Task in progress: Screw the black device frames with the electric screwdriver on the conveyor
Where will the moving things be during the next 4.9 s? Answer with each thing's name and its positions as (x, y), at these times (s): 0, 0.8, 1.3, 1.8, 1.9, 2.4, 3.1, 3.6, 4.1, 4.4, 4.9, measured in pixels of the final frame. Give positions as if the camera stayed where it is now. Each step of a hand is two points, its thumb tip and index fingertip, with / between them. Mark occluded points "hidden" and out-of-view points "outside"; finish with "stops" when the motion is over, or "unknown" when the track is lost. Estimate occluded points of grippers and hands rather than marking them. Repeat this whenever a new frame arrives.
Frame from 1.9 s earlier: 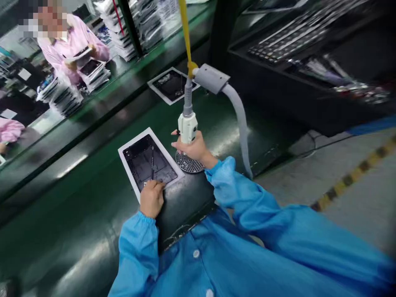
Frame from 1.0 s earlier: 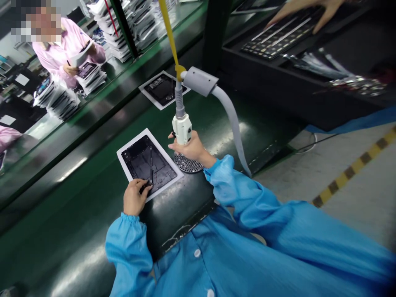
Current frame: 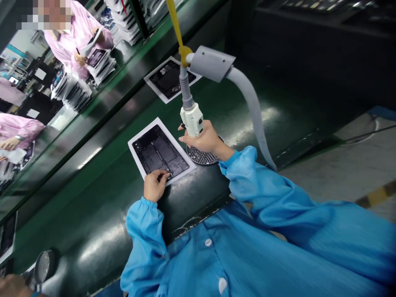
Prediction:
white electric screwdriver: (192, 120) (192, 120) (194, 119) (195, 120) (195, 120) (169, 137) (170, 140) (200, 109) (189, 116) (188, 118) (186, 120)
black device frame on white sheet: (160, 154) (160, 154) (160, 154) (160, 154) (160, 154) (148, 151) (147, 152) (154, 149) stops
left hand: (168, 174)/(169, 174) (169, 171)/(169, 172) (171, 172)/(170, 173) (170, 177)/(169, 177) (171, 181)/(171, 178) (172, 170)/(173, 166) (173, 170)/(174, 166) (170, 170)/(167, 163) stops
right hand: (179, 139)/(180, 133) (178, 139)/(181, 133) (179, 139)/(182, 134) (179, 138)/(180, 132) (180, 138)/(181, 131) (155, 156)/(157, 149) (157, 158)/(157, 151) (176, 132)/(182, 126) (173, 139)/(175, 131) stops

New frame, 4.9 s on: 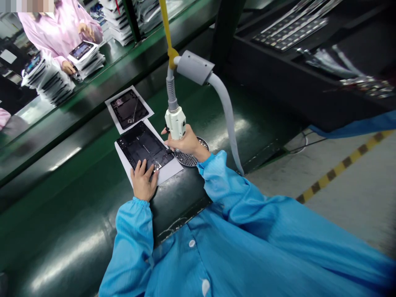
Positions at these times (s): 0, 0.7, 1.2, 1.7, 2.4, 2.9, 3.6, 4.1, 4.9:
white electric screwdriver: (176, 123) (156, 142) (158, 143) (158, 144) (158, 141) (153, 150) (167, 135) (170, 137) (159, 163)
black device frame on white sheet: (145, 148) (137, 148) (138, 150) (137, 151) (137, 152) (134, 155) (138, 156) (145, 158) (131, 134)
left hand: (157, 172)/(155, 165) (162, 173)/(160, 170) (162, 174)/(162, 173) (162, 174)/(162, 172) (158, 175)/(155, 170) (145, 172)/(147, 168) (154, 175)/(152, 171) (139, 180)/(137, 181) (115, 141)/(109, 146)
right hand: (162, 143)/(163, 134) (141, 165)/(147, 159) (141, 168)/(150, 164) (141, 168)/(148, 164) (141, 163)/(142, 155) (139, 169)/(140, 160) (147, 156)/(147, 144) (154, 157)/(153, 150) (147, 178)/(142, 168)

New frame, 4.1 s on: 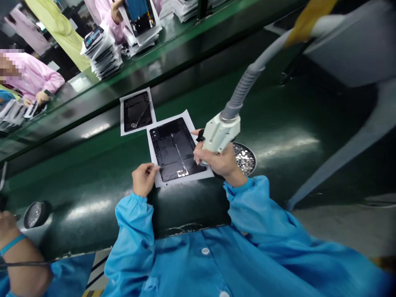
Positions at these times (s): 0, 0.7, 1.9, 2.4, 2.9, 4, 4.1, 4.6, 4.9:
white electric screwdriver: (220, 134) (195, 159) (196, 161) (210, 143) (230, 118) (249, 121) (247, 121) (242, 123) (240, 125)
black device frame on white sheet: (177, 149) (170, 120) (159, 102) stops
black device frame on white sheet: (137, 111) (137, 111) (125, 116) (148, 151) (165, 164) (170, 157) (171, 157) (173, 153) (173, 153)
left hand: (163, 168)/(159, 169) (150, 124)/(143, 127) (133, 133)/(137, 129) (163, 169)/(166, 162) (186, 194)/(187, 188) (152, 161)/(143, 153) (153, 163)/(146, 155) (172, 184)/(174, 185) (173, 181)/(173, 181)
right hand: (192, 151)/(192, 144) (179, 170)/(175, 158) (180, 169)/(176, 158) unknown

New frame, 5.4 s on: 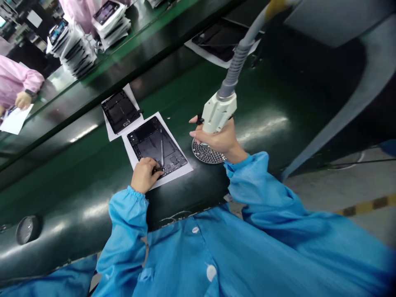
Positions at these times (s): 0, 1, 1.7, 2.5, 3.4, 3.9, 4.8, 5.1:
white electric screwdriver: (218, 113) (221, 112) (171, 136) (208, 115) (209, 114) (209, 114) (184, 128) (164, 142)
black device frame on white sheet: (157, 148) (157, 148) (151, 142) (155, 143) (155, 143) (155, 143) (153, 145) (151, 144)
left hand: (162, 171)/(160, 169) (167, 169)/(165, 172) (166, 168)/(170, 164) (168, 168)/(166, 160) unknown
right hand: (187, 133)/(193, 124) (189, 133)/(193, 124) (152, 153)/(155, 147) (172, 140)/(179, 131) (181, 134)/(185, 127) (183, 135)/(185, 127) (159, 150)/(160, 141) (146, 160)/(149, 154)

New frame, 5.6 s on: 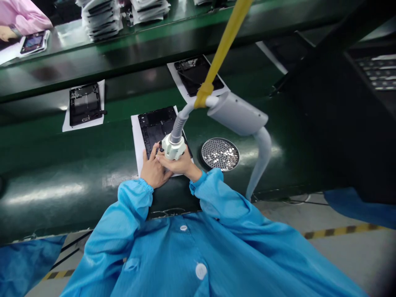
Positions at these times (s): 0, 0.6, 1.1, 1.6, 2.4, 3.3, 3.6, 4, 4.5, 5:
white electric screwdriver: (173, 148) (220, 130) (219, 137) (199, 137) (197, 142) (197, 142) (198, 143) (193, 144) (192, 143) (197, 142)
black device frame on white sheet: (161, 134) (163, 141) (160, 142) (128, 88) (121, 97) (111, 91) (105, 87) (85, 94) stops
black device frame on white sheet: (197, 76) (197, 76) (197, 76) (197, 76) (197, 76) (197, 76) (197, 76) (197, 76) (163, 65) (154, 76)
left hand: (173, 170)/(172, 151) (158, 165)/(152, 154) (138, 159)/(134, 166) (106, 103)/(97, 97) (132, 137)/(128, 132) (125, 119)/(122, 115) (116, 119)/(113, 115) (122, 118)/(120, 116) (162, 109)/(159, 105) (157, 109)/(156, 106)
right hand: (156, 157)/(159, 152) (186, 140)/(191, 129) (186, 145)/(190, 136) (184, 141)/(187, 142) (173, 155)/(172, 142) (174, 151)/(175, 143) (177, 148)/(174, 143) (176, 147)/(172, 143) (176, 146)/(173, 140) (177, 147)/(175, 141)

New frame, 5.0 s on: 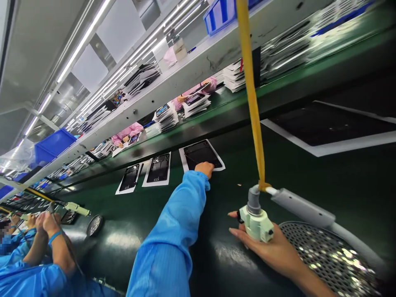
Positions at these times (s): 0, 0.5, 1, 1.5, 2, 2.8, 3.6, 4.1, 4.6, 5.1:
white electric screwdriver: (257, 224) (270, 222) (316, 209) (362, 211) (340, 208) (332, 207) (339, 212) (265, 202) (243, 206) (248, 202)
black device frame on white sheet: (202, 157) (206, 176) (219, 203) (224, 206) (222, 205) (222, 205) (222, 205) (218, 197) (215, 194) (216, 194)
left hand: (212, 172)/(211, 170) (214, 197)/(216, 197) (228, 241)/(231, 241) (232, 241)/(232, 239) (223, 234)/(220, 231) (222, 226)/(220, 228) (225, 234)/(222, 235) (230, 233)/(233, 231) stops
right hand: (229, 225)/(229, 216) (234, 229)/(238, 214) (257, 217)/(268, 208) (283, 212)/(297, 209) (279, 211)/(288, 205) (274, 211)/(283, 203) (272, 213)/(283, 204) (229, 210)/(231, 197) (219, 212)/(222, 206) (224, 210)/(224, 199)

